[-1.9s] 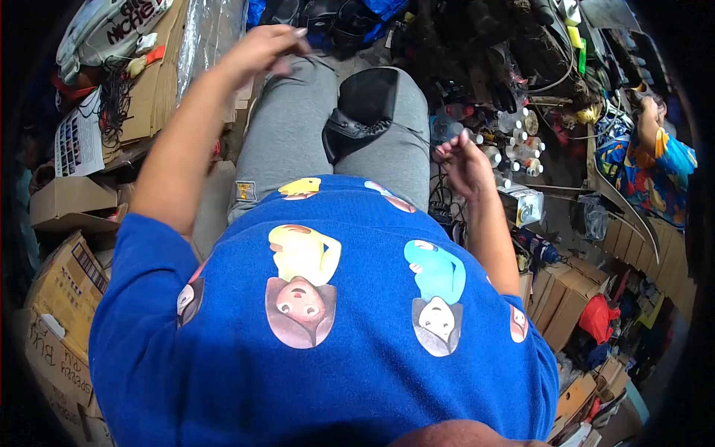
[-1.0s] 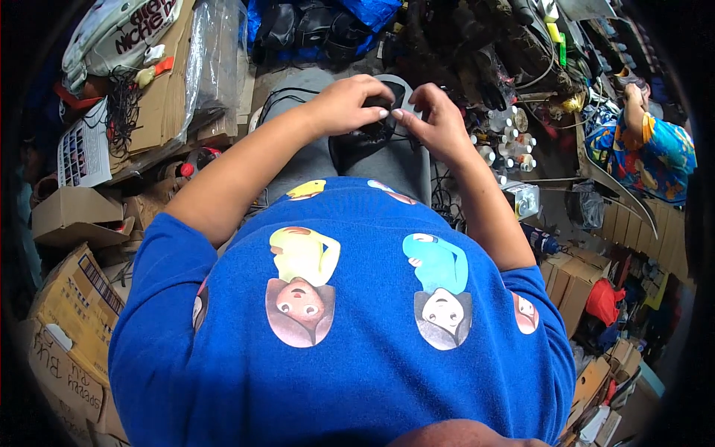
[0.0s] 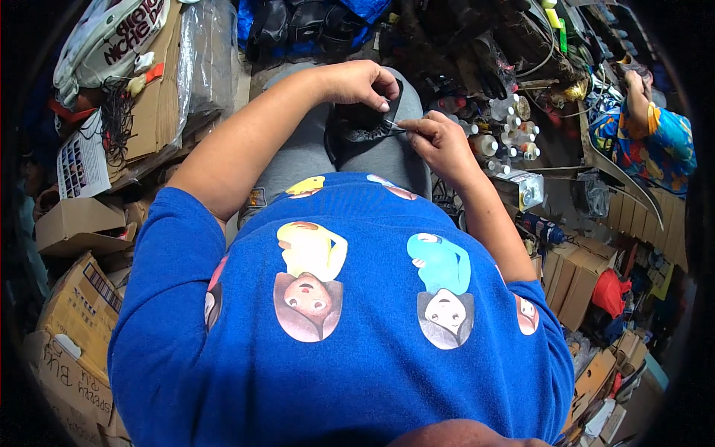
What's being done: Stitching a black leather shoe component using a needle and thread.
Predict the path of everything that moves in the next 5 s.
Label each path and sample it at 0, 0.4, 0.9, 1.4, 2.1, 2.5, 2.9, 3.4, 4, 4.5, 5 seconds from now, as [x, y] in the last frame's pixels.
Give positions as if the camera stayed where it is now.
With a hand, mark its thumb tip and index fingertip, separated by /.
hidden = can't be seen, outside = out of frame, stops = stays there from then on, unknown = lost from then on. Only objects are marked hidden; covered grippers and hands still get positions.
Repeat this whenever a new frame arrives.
black thread: [393, 132] [393, 132] [395, 131] [275, 91] [299, 86] stops
left hand: [385, 112]/[389, 103] [376, 111]/[394, 106] [383, 111]/[395, 105] [369, 111]/[393, 80] unknown
right hand: [414, 137]/[404, 126] [415, 137]/[405, 127] [410, 128]/[400, 119] [401, 133]/[397, 118] [435, 256]/[424, 240] [436, 265]/[432, 253] [423, 258]/[412, 250] [433, 238]/[423, 234] [423, 222]/[420, 219] [436, 259]/[434, 255] [438, 272]/[437, 271]

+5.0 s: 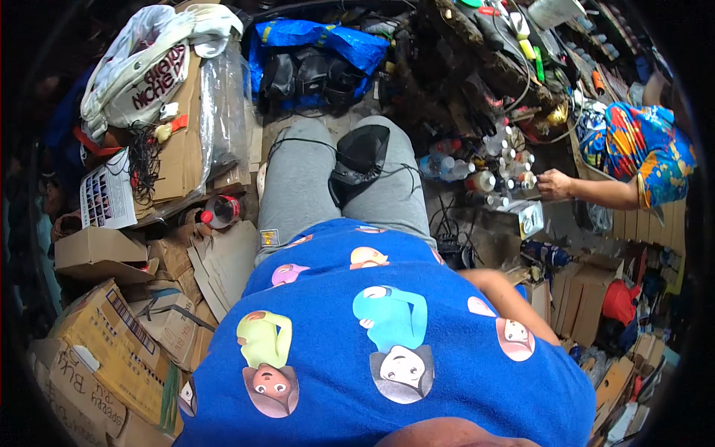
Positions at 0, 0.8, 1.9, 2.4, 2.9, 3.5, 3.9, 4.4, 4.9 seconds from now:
black thread: [306, 141] [306, 141] [305, 157] hidden hidden [342, 173] [289, 145] stops
left hand: [244, 282]/[241, 279] [346, 193]/[343, 170] [120, 123]/[160, 100] unknown
right hand: [443, 304]/[442, 304] [407, 159]/[406, 144] [399, 178]/[388, 168] [400, 181]/[389, 171] [402, 184]/[388, 173] [403, 191]/[388, 176] [407, 188]/[390, 174] [411, 177]/[390, 169] [411, 178]/[391, 169]

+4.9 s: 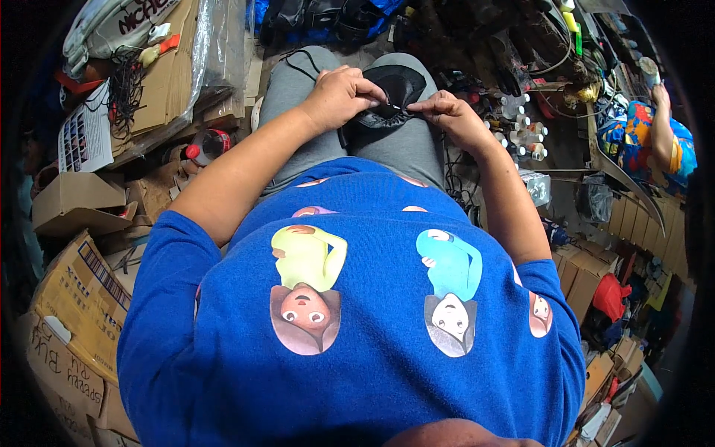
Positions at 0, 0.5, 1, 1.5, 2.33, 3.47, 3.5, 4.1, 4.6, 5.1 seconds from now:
black thread: [299, 61] [307, 61] [307, 61] [310, 56] [309, 59] [315, 56] [315, 56] [311, 57] [317, 57] [318, 58]
metal sewing needle: [402, 110] [403, 107] [408, 107] [408, 109] [407, 111] [406, 109] [406, 108] [398, 107] [416, 112] hidden
left hand: [373, 104]/[381, 98] [381, 104]/[388, 100] [382, 109]/[386, 102] [381, 109]/[378, 102] [377, 102]/[369, 99] [403, 99]/[405, 92] [399, 100]/[403, 92] [380, 101]/[386, 90] [376, 104]/[377, 99] [378, 106]/[386, 102]
right hand: [431, 122]/[411, 108] [430, 121]/[409, 106] [412, 117]/[406, 105] [434, 108]/[435, 99] [420, 127]/[409, 108] [414, 121]/[411, 111] [413, 121]/[410, 111] [403, 112]/[406, 110] [426, 132]/[430, 126] [438, 146]/[443, 143]

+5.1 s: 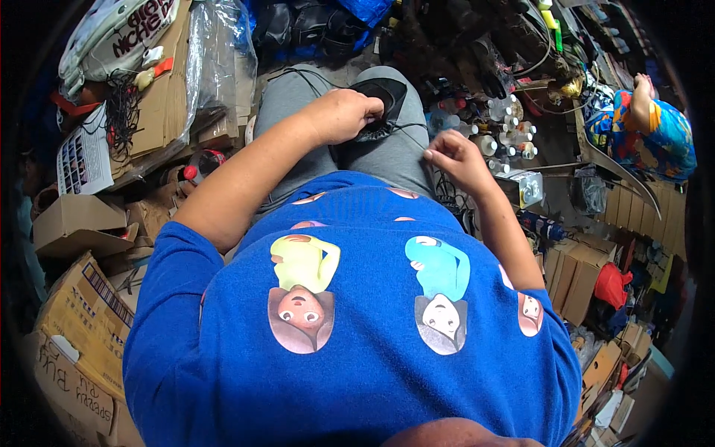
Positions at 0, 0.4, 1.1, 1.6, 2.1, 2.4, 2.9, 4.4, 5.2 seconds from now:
black leather shoe piece: [379, 110] [381, 108] [367, 116] [367, 116] [367, 116] [367, 116] [370, 125] [366, 125] [379, 114]
black thread: [306, 76] [303, 74] [328, 85] [312, 108] [362, 119] [306, 107] [288, 85] [284, 84] [291, 88]
metal sewing needle: hidden hidden [327, 65] [329, 97] [331, 118] hidden hidden hidden hidden
left hand: [366, 120]/[374, 115] [369, 119]/[375, 113] [306, 60]/[312, 63] [57, 136]/[54, 131] [323, 127]/[329, 111] [277, 107]/[278, 99] [387, 120]/[392, 102] [376, 117]/[389, 109] [372, 124]/[372, 116]
right hand: [427, 154]/[432, 150] [439, 106]/[443, 102] [456, 71]/[446, 80] [546, 177]/[549, 163] [411, 136]/[410, 132] [447, 129]/[444, 126] [414, 124]/[409, 116] [410, 124]/[404, 120] [408, 130]/[414, 121]

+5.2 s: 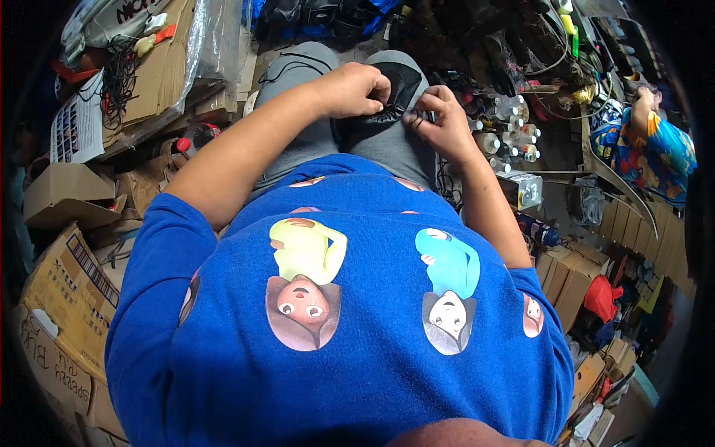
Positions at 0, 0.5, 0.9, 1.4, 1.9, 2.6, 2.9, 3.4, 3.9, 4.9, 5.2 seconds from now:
black thread: [296, 63] [365, 68] [410, 119] [293, 75] [300, 71] [407, 119] [407, 117] [405, 117] [407, 117] [403, 117] [275, 58]
left hand: [377, 106]/[377, 98] [337, 25]/[346, 40] [292, 26]/[299, 35] [380, 123]/[380, 107] [404, 98]/[409, 76] [397, 98]/[402, 87] [389, 98]/[405, 93] [395, 96]/[408, 92] [394, 96]/[409, 92] [388, 95]/[407, 92] [400, 95]/[411, 92]
right hand: [413, 117]/[421, 108] [475, 101]/[469, 123] [469, 139]/[463, 138] [403, 90]/[416, 85] [405, 115]/[411, 116] [426, 125]/[416, 110] [429, 124]/[417, 111] [419, 121]/[411, 108] [421, 123]/[411, 109] [415, 120]/[410, 110] [415, 120]/[410, 112]

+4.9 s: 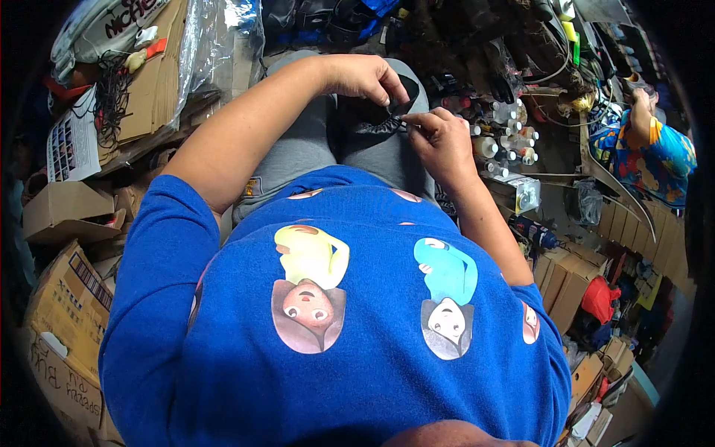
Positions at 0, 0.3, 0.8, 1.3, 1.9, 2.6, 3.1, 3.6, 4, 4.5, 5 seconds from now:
black leather shoe piece: [372, 111] [372, 111] [373, 111] [371, 110] [370, 111] [376, 109] [380, 104] [382, 106] stops
black thread: [400, 129] [269, 70] [268, 68] [266, 71] [265, 70] [268, 74] [278, 82] [280, 84] [282, 84] [285, 83] [290, 86]
metal sewing needle: hidden hidden hidden hidden hidden hidden [375, 104] [386, 111] [388, 112] hidden hidden
left hand: [385, 107]/[404, 103] [397, 106]/[408, 103] [394, 109]/[408, 104] [393, 108]/[409, 100] [394, 109]/[410, 101] [389, 85]/[410, 77] [356, 107]/[364, 103] [364, 107]/[376, 105] [368, 110]/[381, 106] [372, 116]/[384, 111] [388, 115]/[388, 109]
right hand: [412, 132]/[407, 122] [412, 132]/[407, 124] [413, 124]/[406, 119] [413, 122]/[406, 117] [418, 120]/[411, 112] [413, 130]/[408, 118] [416, 140]/[405, 120] [425, 121]/[408, 113] [426, 125]/[407, 114] [416, 129]/[406, 116] [402, 119]/[403, 114]

